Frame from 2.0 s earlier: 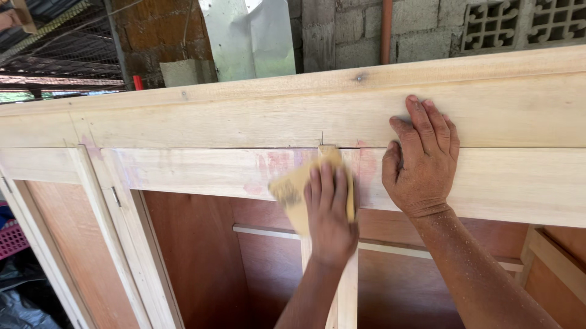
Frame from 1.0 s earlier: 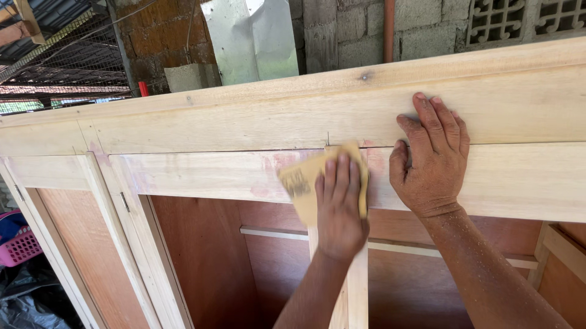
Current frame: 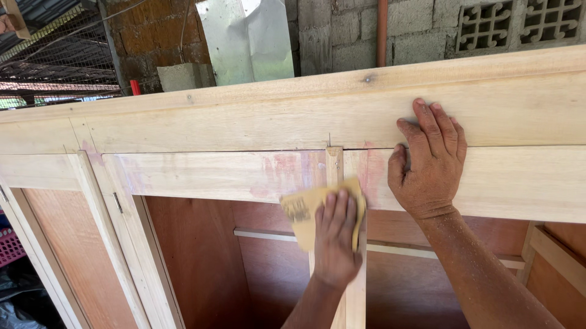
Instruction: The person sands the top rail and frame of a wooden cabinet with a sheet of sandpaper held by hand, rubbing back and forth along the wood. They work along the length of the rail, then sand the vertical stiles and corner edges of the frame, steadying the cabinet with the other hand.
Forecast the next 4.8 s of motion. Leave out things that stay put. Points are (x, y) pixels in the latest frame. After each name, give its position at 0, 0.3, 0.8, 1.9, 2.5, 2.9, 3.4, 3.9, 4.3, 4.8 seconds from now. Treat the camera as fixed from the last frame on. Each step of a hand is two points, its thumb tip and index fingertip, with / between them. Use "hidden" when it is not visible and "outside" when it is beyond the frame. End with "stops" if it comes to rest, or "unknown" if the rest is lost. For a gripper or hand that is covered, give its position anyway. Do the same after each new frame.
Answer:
yellow sandpaper sheet: (322, 214) (317, 218) (321, 220) (324, 257) (322, 281) (324, 256) (322, 252) (324, 245) (321, 176) (323, 168)
left hand: (353, 225)/(349, 187) (350, 225)/(340, 191) (351, 227)/(344, 191) (360, 253)/(353, 219) (361, 276)/(350, 240) (352, 265)/(354, 223) (353, 267)/(354, 223) (355, 252)/(349, 212) (364, 192)/(349, 161) (361, 188)/(353, 151)
right hand: (403, 148)/(402, 125) (404, 146)/(403, 124) (409, 147)/(408, 126) (378, 159)/(375, 133) (379, 168)/(368, 148) (378, 168)/(366, 148) (375, 168)/(365, 148) (378, 170)/(371, 157) (384, 170)/(374, 156) (387, 169)/(377, 156)

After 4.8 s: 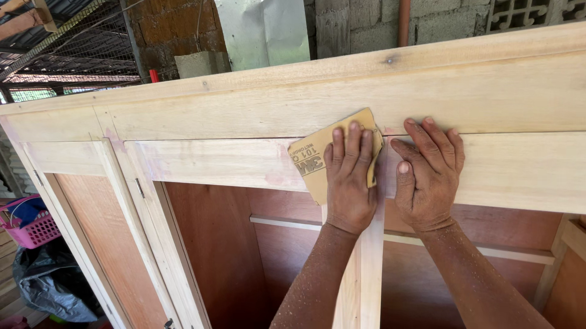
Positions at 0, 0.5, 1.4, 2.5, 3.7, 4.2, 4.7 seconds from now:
yellow sandpaper sheet: (335, 155) (330, 184) (327, 239) (526, 143) (459, 124) (476, 110) outside
left hand: (377, 177)/(369, 137) (357, 214)/(367, 171) (352, 252)/(359, 210) (544, 164)/(585, 104) (508, 142)/(528, 84) (518, 133)/(528, 88) (581, 72)/outside
right hand: (405, 157)/(394, 142) (392, 158)/(384, 142) (384, 161)/(377, 145) outside outside outside outside

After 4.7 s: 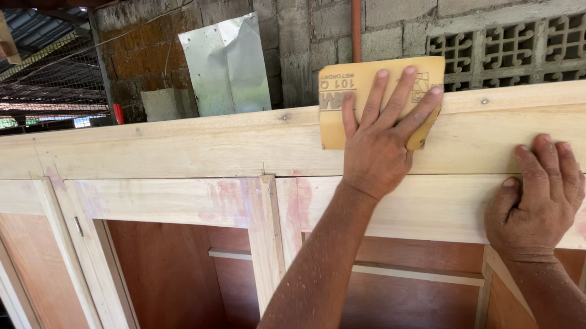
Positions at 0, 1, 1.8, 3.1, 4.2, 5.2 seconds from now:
yellow sandpaper sheet: (380, 102) (180, 121) (182, 125) outside outside (468, 99)
left hand: (387, 133)/(427, 97) (217, 118)/(219, 99) (221, 119)/(218, 99) outside outside (502, 112)/(540, 77)
right hand: (516, 181)/(520, 151) (491, 185)/(508, 153) (481, 183)/(498, 152) outside outside outside

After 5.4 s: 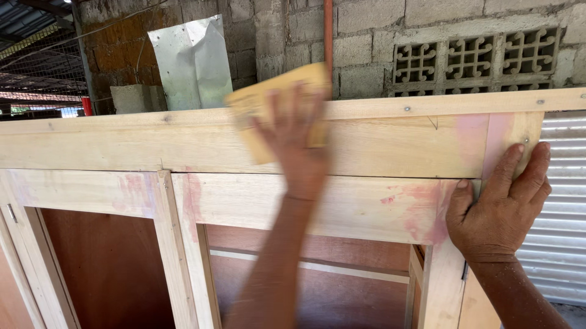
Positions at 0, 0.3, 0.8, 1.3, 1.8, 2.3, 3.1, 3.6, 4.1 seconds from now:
yellow sandpaper sheet: (279, 111) (496, 105) (207, 117) (525, 87) (398, 105) (427, 107) (32, 130) (179, 123) (103, 121)
left hand: (324, 123)/(327, 90) (516, 124)/(565, 78) (254, 126)/(254, 99) (545, 127)/outside (420, 134)/(467, 108) (429, 114)/(492, 89) (70, 135)/(63, 119) (188, 139)/(190, 117) (130, 143)/(122, 119)
right hand: (471, 184)/(521, 153) (441, 183)/(497, 145) (459, 184)/(508, 152) (448, 180)/(496, 152) (465, 180)/(511, 147) (443, 180)/(487, 151) (265, 158)/(283, 149) (253, 156)/(268, 149) (251, 156)/(263, 133)

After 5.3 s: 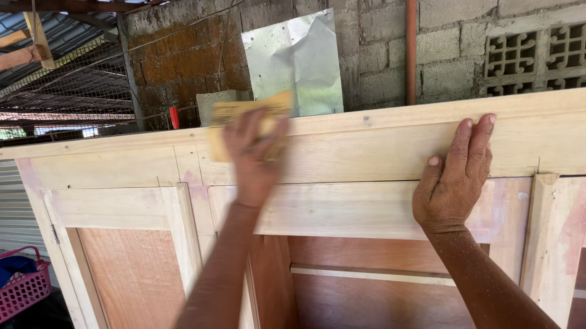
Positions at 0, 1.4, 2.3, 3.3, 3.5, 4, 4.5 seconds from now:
yellow sandpaper sheet: (250, 124) (182, 134) (136, 137) (77, 148) (21, 154) (37, 153) outside
left hand: (283, 140)/(295, 116) (213, 139)/(214, 121) (155, 154)/(154, 140) (106, 155)/(98, 142) (49, 157)/(41, 145) (58, 164)/(45, 151) (19, 159)/(10, 148)
right hand: (438, 155)/(470, 120) (253, 160)/(269, 129) (199, 164)/(210, 137) (140, 169)/(134, 145) (105, 174)/(101, 149) (77, 174)/(75, 151) (83, 176)/(76, 155)

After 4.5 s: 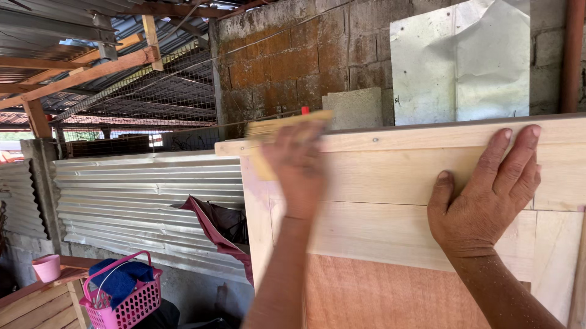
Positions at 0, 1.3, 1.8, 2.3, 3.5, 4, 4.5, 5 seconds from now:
yellow sandpaper sheet: (287, 142) (214, 144) (217, 132) (311, 133) (276, 146) (413, 199) (354, 196) (374, 192)
left hand: (319, 146)/(323, 126) (236, 131)/(229, 123) (237, 131)/(228, 115) (343, 148)/(349, 125) (297, 155)/(277, 123) (434, 214)/(461, 187) (399, 212)/(403, 171) (421, 190)/(418, 159)
right hand: (449, 176)/(510, 136) (447, 179)/(506, 139) (451, 180)/(512, 141) (503, 182)/(551, 137) (524, 197)/(572, 157) (532, 194)/(560, 153) outside outside

